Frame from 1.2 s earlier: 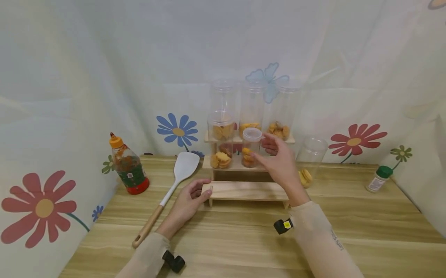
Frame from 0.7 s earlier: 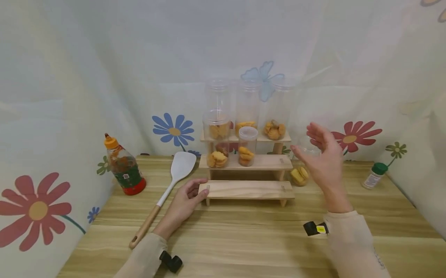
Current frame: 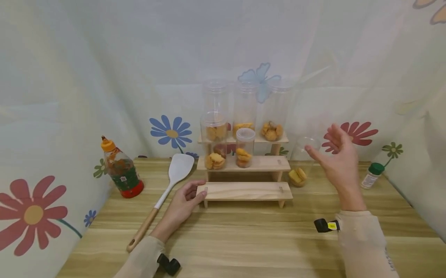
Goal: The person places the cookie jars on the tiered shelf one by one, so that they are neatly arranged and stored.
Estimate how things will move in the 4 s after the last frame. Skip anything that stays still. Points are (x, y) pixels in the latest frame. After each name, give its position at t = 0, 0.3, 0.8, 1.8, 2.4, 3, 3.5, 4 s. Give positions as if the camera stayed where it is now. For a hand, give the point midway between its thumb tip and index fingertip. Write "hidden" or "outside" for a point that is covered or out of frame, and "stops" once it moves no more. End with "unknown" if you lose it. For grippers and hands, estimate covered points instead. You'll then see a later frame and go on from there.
tall clear jar with yellow cookies: (302, 162) (302, 162) (302, 162) (303, 160) (310, 153) (314, 137) (294, 139) (279, 140)
right hand: (313, 134) (309, 141) (301, 151) (294, 158) (299, 151) (302, 137) (283, 139) (271, 138)

